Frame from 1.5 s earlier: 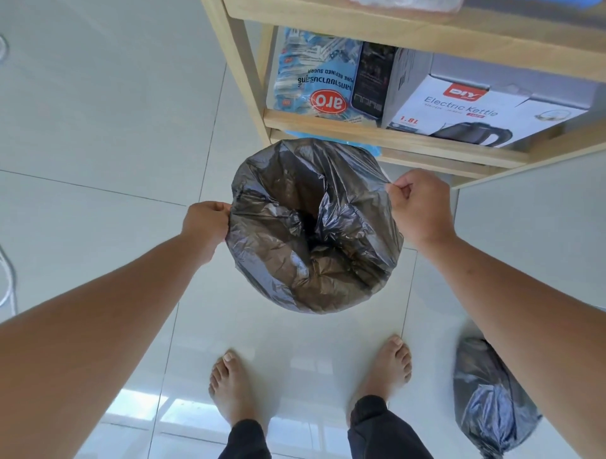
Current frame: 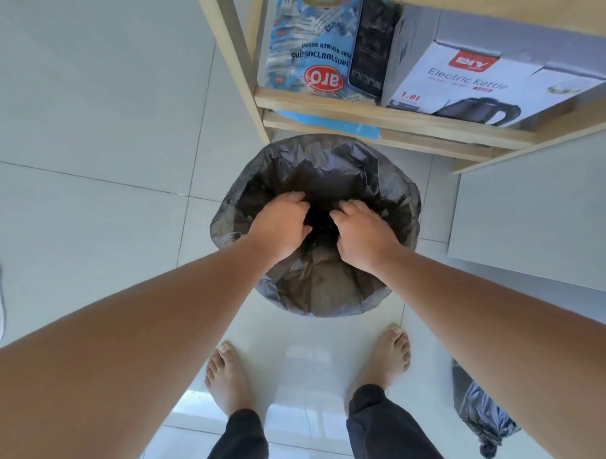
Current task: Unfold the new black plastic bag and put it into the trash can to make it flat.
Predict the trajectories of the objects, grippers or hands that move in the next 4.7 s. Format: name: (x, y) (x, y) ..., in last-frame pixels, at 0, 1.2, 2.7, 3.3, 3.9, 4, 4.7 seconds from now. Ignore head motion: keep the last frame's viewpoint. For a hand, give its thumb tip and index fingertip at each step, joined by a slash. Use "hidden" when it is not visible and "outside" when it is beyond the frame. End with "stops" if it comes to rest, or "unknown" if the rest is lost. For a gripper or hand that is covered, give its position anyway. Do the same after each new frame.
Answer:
open black plastic bin liner: (319, 223) (319, 221) hidden (341, 183) (341, 183) (341, 183) hidden
tied black trash bag: (481, 411) (481, 411) (567, 444) outside hidden hidden hidden
left hand: (311, 224)/(308, 196) (302, 241)/(285, 221) (501, 402)/(546, 376) (494, 367)/(486, 362) outside unknown
right hand: (340, 236)/(333, 210) (355, 258)/(348, 246) (499, 439)/(506, 432) (573, 397)/(567, 401) unknown

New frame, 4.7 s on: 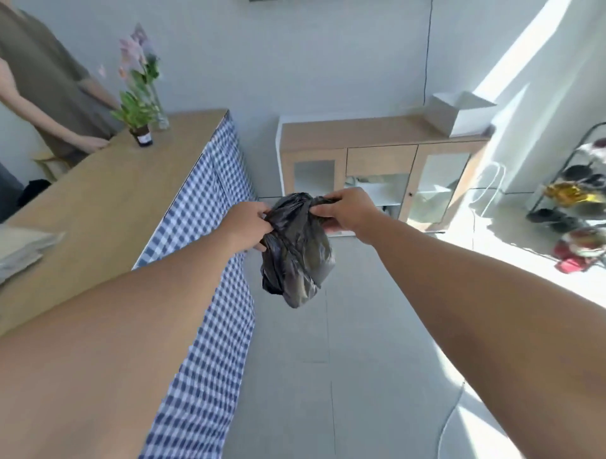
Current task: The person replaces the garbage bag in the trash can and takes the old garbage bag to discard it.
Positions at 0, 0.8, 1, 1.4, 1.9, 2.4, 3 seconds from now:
tied black trash bag: (296, 248) (499, 150) (568, 154) outside outside outside outside
left hand: (271, 227)/(279, 219) (491, 122)/(500, 123) (562, 122)/(573, 122) outside outside outside outside
right hand: (310, 215)/(316, 209) (547, 123)/(555, 124) outside outside outside outside outside

